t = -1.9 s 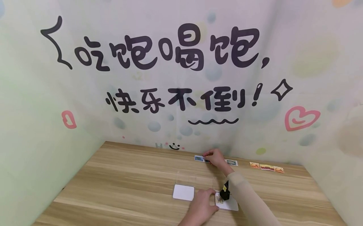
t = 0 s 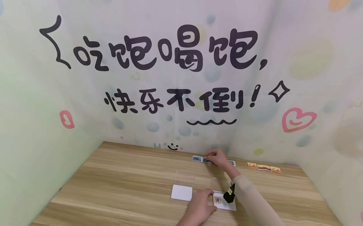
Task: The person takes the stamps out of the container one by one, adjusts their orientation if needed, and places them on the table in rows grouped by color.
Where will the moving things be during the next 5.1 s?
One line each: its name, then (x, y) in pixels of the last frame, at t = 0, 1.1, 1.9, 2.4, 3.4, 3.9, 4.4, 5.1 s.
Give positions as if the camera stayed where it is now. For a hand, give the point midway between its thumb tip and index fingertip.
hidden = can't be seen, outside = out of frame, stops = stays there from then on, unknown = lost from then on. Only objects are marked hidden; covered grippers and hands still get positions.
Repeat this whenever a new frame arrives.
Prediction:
right hand: (205, 157) (208, 160) (210, 162) (211, 164) (214, 170) (215, 172) (215, 174) (216, 178)

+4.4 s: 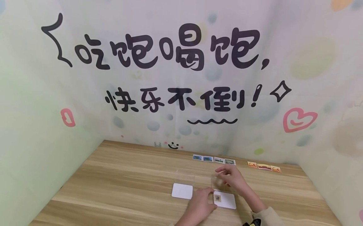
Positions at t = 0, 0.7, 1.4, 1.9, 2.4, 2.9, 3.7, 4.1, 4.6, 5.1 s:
right hand: (215, 173) (216, 177) (219, 180) (219, 182) (220, 186) (221, 191) (220, 196) stops

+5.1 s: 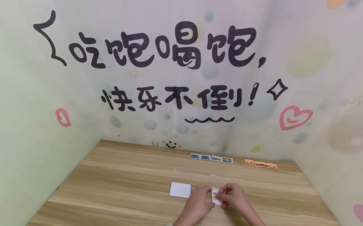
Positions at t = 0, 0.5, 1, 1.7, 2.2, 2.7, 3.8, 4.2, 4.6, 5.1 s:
beige and brown postage stamp: (217, 196) (217, 195) (217, 196) (218, 194) (220, 193) (222, 191) (224, 189) (225, 188) stops
right hand: (218, 195) (219, 195) (217, 194) (219, 192) (221, 191) (223, 189) (226, 188) (227, 186) stops

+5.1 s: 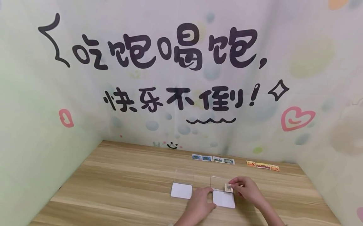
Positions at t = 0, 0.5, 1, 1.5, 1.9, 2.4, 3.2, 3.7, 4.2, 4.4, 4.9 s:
beige and brown postage stamp: (229, 188) (230, 186) (231, 184) (233, 182) (234, 180) (236, 178) (237, 176) (239, 175) (241, 174) stops
right hand: (230, 185) (231, 183) (232, 181) (234, 180) (235, 178) (237, 176) (238, 175) (241, 173) (242, 172) stops

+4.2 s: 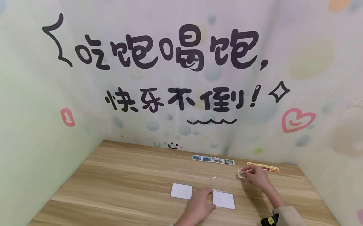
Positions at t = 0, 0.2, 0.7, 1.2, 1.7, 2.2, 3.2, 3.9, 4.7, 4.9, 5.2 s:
beige and brown postage stamp: (241, 175) (242, 174) (243, 173) (244, 172) (244, 170) (244, 168) (244, 165) stops
right hand: (242, 173) (243, 172) (244, 171) (245, 170) (246, 168) (245, 165) (245, 163) stops

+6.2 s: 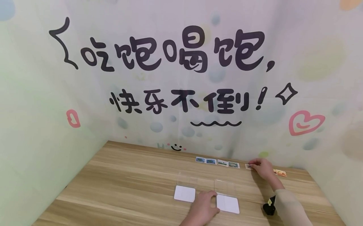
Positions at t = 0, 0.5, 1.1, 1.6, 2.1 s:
left hand: (218, 203) (218, 203) (217, 202) (215, 198) (206, 189)

